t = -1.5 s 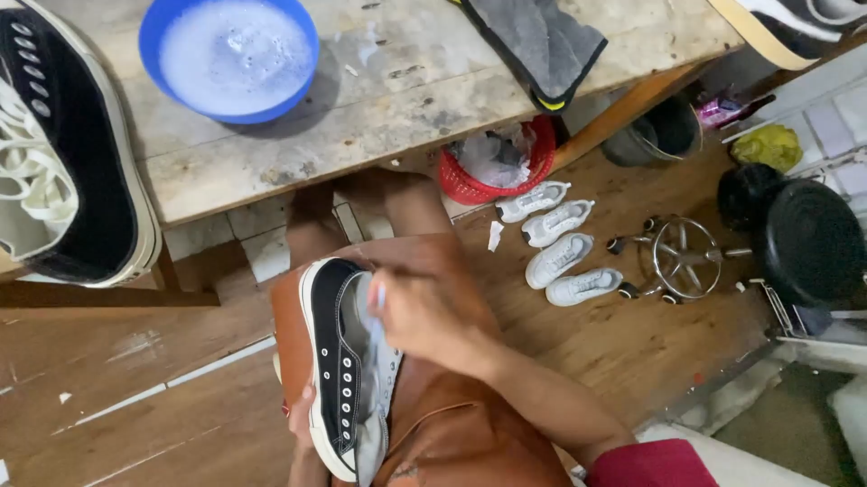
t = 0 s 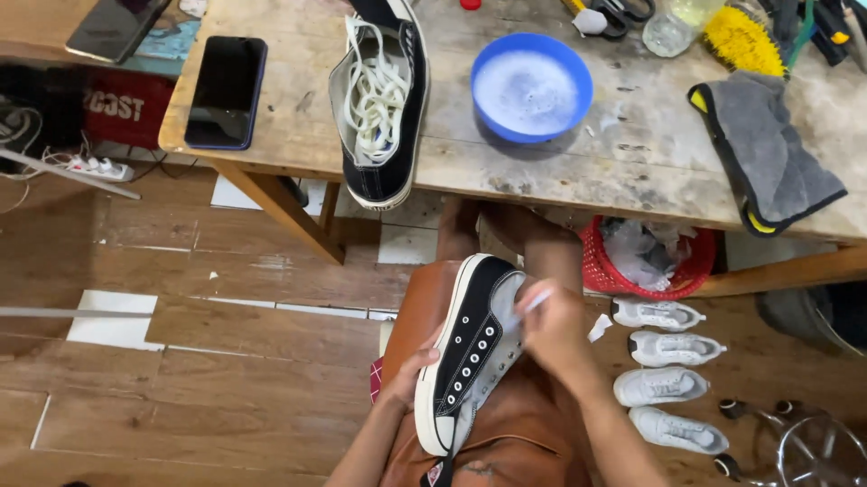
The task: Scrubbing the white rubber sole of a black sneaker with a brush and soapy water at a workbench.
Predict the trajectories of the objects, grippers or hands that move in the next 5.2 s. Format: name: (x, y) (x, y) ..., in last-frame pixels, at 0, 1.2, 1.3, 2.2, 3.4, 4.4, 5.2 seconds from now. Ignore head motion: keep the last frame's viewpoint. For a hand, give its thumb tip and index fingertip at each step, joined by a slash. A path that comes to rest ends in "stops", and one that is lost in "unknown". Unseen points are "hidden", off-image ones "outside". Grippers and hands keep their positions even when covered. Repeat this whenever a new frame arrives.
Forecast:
pale blue toothbrush: (528, 306) (520, 331) (538, 304) (510, 307) (519, 309) (508, 325) (516, 324)
left hand: (441, 354)/(467, 317) (432, 348)/(448, 315) (432, 348)/(445, 317) (439, 352)/(450, 319) (437, 361)/(448, 318) (434, 360)/(444, 323) (442, 363)/(457, 320)
right hand: (535, 306)/(526, 306) (515, 328)/(522, 325) (549, 293)/(561, 297) (517, 325)/(506, 314) (515, 309)/(515, 309) (502, 330)/(505, 321) (511, 337)/(515, 324)

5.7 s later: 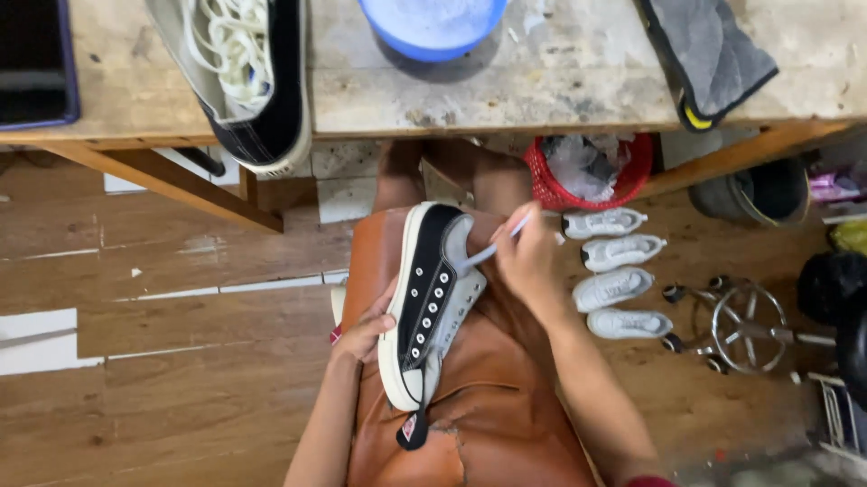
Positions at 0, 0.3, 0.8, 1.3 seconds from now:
pale blue toothbrush: (493, 246) (483, 256) (485, 239) (479, 277)
right hand: (502, 230)/(511, 232) (484, 250)/(487, 249) (482, 240)/(482, 245) (469, 281)/(474, 268)

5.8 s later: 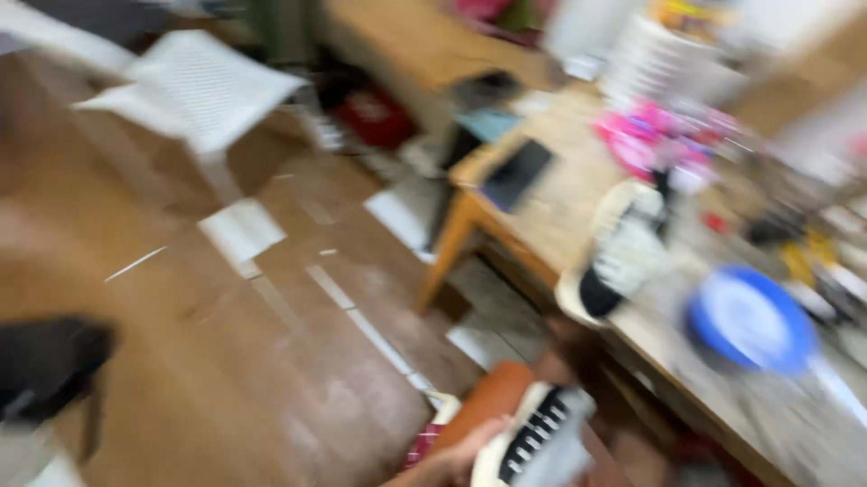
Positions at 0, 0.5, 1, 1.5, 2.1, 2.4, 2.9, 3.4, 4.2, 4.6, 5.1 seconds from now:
black sneaker without laces: (535, 440) (542, 465) outside outside outside outside outside outside (548, 485) outside outside
left hand: (514, 424)/(527, 439) (523, 439)/(542, 457) (519, 472)/(533, 441) (527, 472)/(543, 441) (529, 481)/(544, 444) outside/(543, 445) outside/(543, 447) outside/(537, 449) (530, 467)/(548, 455) outside/(527, 451) outside/(537, 454)

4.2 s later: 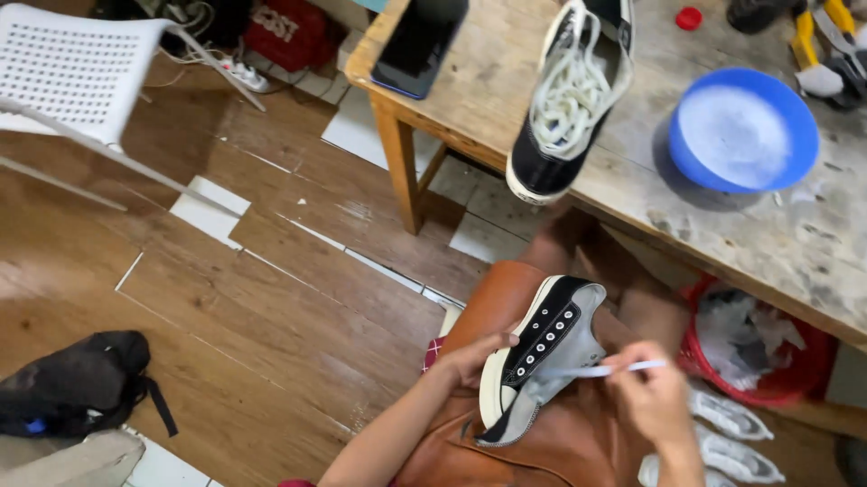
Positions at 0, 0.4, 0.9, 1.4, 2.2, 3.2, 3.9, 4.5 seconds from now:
black sneaker without laces: (542, 352) (533, 365) (539, 366) (550, 368) (544, 369) (539, 365) stops
pale blue toothbrush: (596, 371) (630, 345) (639, 339) (633, 356) (636, 394) (582, 406) (625, 391) (614, 392)
left hand: (519, 344)/(538, 324) (510, 376)/(517, 328) (511, 375)/(526, 328) (521, 377)/(543, 328) (512, 370)/(536, 325) (505, 363)/(529, 323) stops
right hand: (617, 365)/(631, 367) (622, 350)/(637, 339) (627, 338)/(638, 339) (620, 356)/(625, 354) (638, 396)/(654, 394) (616, 400)/(630, 404) (630, 391)/(648, 395) (624, 393)/(645, 385)

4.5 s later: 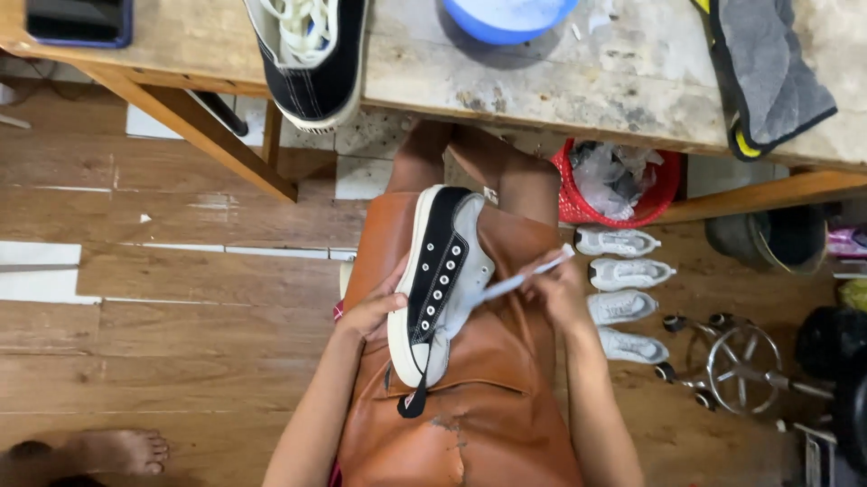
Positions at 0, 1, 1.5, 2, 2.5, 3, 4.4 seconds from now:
pale blue toothbrush: (519, 279) (505, 291) (493, 306) (495, 302) (520, 279) (528, 269) (507, 246)
right hand: (526, 275)/(542, 261) (519, 279)/(536, 265) (513, 289)/(529, 274) (521, 286)/(537, 273) (527, 276)/(546, 264) (535, 273)/(546, 262) (502, 254)/(509, 242)

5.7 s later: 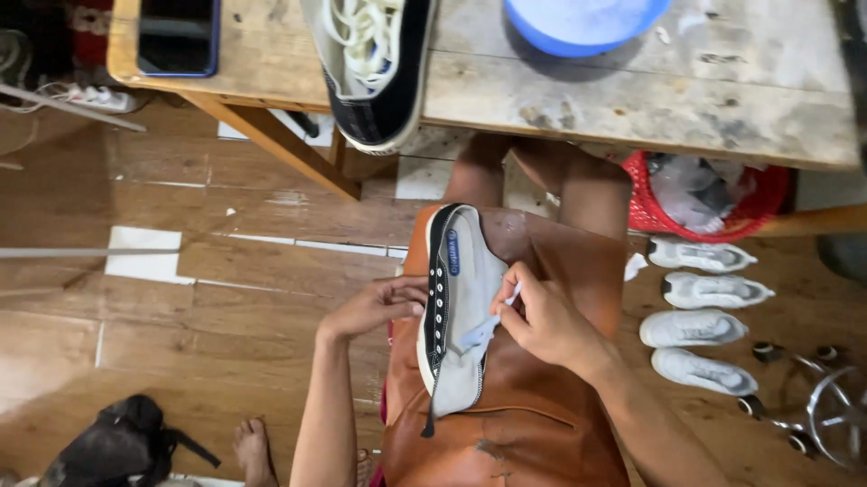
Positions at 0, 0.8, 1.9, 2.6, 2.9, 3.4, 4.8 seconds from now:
black sneaker without laces: (458, 308) (448, 299) (453, 277) (460, 312) (475, 306) (476, 312) (478, 305)
pale blue toothbrush: (488, 322) (481, 317) (494, 315) (506, 326) (545, 298) (524, 331) (557, 273)
left hand: (421, 309)/(430, 275) outside (432, 194)/(441, 199) (427, 224)/(473, 222) (465, 249)/(484, 242) (457, 269)/(467, 239) (448, 260)/(456, 237)
right hand: (501, 304)/(508, 292) (491, 303)/(496, 297) (503, 303)/(512, 294) (516, 310)/(529, 305) (550, 294)/(565, 289) (550, 303)/(562, 292) (555, 280)/(564, 275)

